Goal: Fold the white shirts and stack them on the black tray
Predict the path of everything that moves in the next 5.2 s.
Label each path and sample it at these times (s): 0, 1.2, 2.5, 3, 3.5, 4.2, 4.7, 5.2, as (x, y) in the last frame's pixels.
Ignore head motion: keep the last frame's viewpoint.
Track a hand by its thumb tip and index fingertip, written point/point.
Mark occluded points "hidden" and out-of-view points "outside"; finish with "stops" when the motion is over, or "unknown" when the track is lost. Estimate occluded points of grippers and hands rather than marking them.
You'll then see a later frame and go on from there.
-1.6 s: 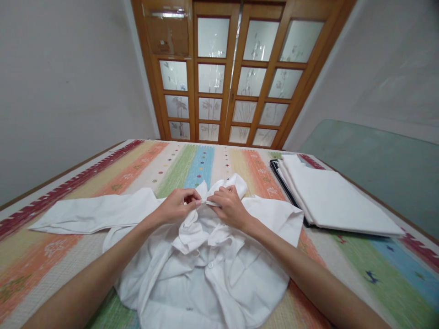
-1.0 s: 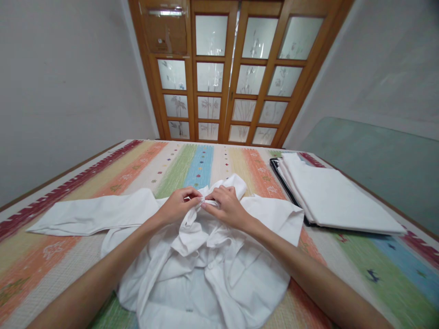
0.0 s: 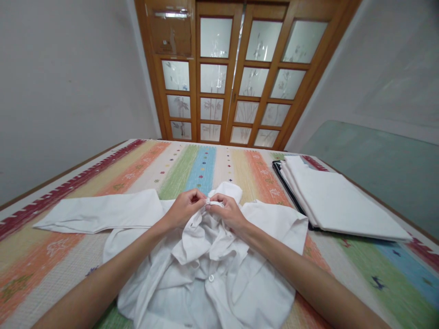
left hand: (208, 200)/(204, 206) (208, 202)/(204, 207) (206, 211)/(201, 214) stops
right hand: (206, 207)/(210, 205) (209, 211)/(208, 205) (207, 212)/(211, 210) (208, 209)/(208, 211) (207, 210)/(205, 213) (208, 216)/(201, 216) (208, 212)/(209, 212) (207, 212)/(210, 215)

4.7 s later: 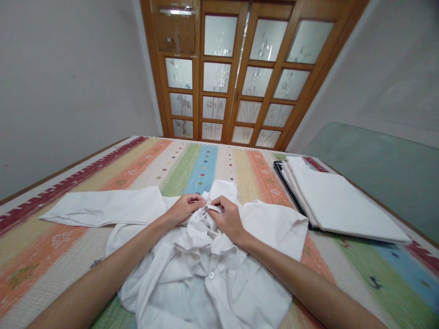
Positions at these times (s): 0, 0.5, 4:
white long-sleeved shirt: (205, 252) (205, 253) (133, 189)
left hand: (208, 203)/(206, 207) (208, 205)/(204, 209) (125, 177)/(103, 179)
right hand: (210, 209)/(211, 209) (209, 209)/(212, 212) (233, 217)/(226, 211)

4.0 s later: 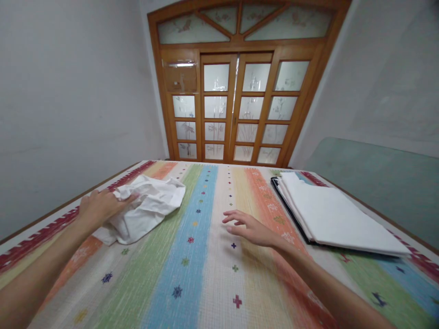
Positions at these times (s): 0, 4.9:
white long-sleeved shirt: (143, 207) (125, 212)
white long-sleeved shirt: (339, 217) (206, 210)
left hand: (137, 197)/(119, 200) (208, 176)/(205, 176)
right hand: (228, 230)/(223, 226) (243, 254)/(219, 284)

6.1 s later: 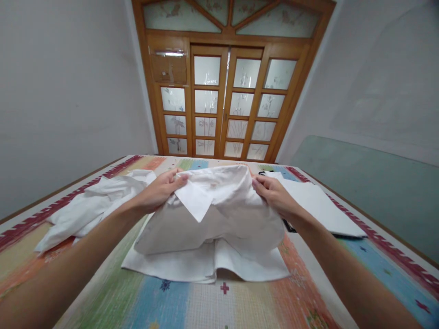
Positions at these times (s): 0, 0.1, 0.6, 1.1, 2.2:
white long-sleeved shirt: (209, 224) (211, 228) (211, 249) (209, 249) (205, 237)
left hand: (191, 177)/(188, 180) (192, 171)/(189, 174) (178, 221)/(170, 210) (138, 228)/(133, 235) (130, 170)/(132, 171)
right hand: (250, 179)/(253, 192) (248, 173)/(251, 184) (240, 221)/(251, 218) (270, 231)/(275, 235) unknown

